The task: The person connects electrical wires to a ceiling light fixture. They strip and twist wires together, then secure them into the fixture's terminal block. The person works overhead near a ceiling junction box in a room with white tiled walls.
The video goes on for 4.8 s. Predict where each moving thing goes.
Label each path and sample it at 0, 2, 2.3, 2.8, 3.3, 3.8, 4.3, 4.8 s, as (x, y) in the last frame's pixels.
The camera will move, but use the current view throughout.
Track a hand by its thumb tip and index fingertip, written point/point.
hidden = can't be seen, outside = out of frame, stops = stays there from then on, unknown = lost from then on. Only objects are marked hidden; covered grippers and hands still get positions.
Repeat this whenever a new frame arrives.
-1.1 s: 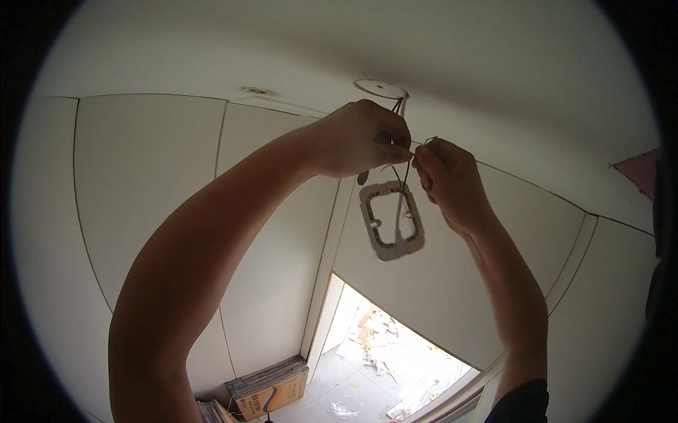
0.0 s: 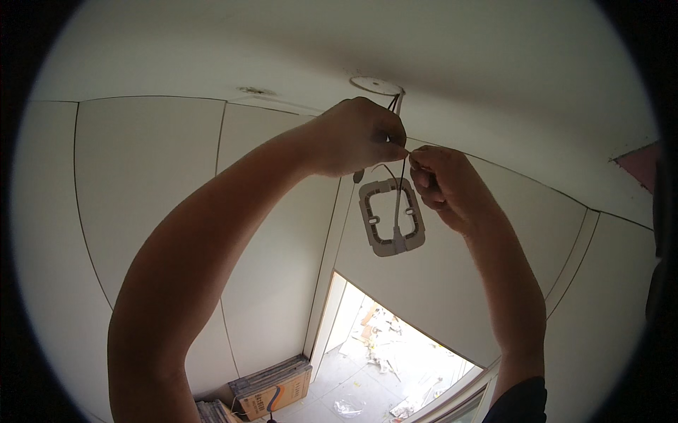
right hand: (414, 155)/(408, 172) (410, 148)/(417, 167) (408, 143)/(410, 160) (409, 144)/(409, 159) (404, 160)/(410, 160) (411, 152)/(408, 170) (404, 149)/(401, 150) (406, 150)/(414, 156)

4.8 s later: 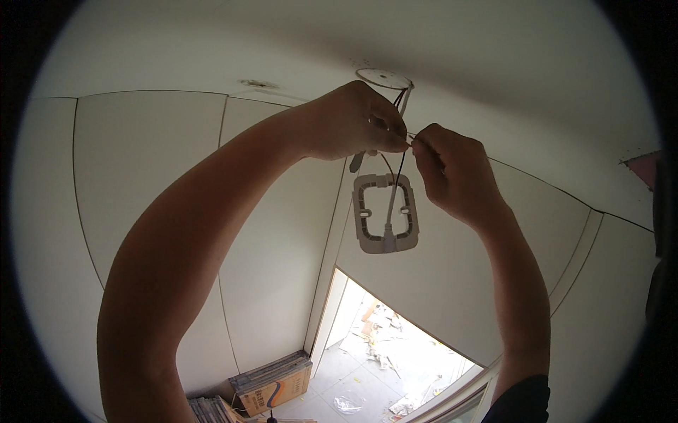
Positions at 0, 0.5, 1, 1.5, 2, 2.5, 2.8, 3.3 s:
thin electrical wires: (409, 144) (410, 147) (409, 145) (407, 145) (406, 140) (402, 142) (394, 138) (404, 133)
white rectangular mounting bracket: (386, 214) (388, 213) (387, 210) (384, 210) (385, 215) (383, 215) (370, 210) (395, 210)
left hand: (405, 148)/(394, 148) (401, 151)/(392, 148) (395, 146)/(389, 147) (392, 138)/(387, 143) (395, 139)/(390, 144) (395, 142)/(391, 136) (386, 135)/(388, 117) (347, 146)/(345, 125)
right hand: (416, 147)/(423, 154) (420, 157)/(427, 165) (412, 150)/(420, 164) (415, 152)/(415, 157) (404, 151)/(409, 157) (396, 145)/(400, 159) (391, 145)/(394, 165) (409, 162)/(417, 173)

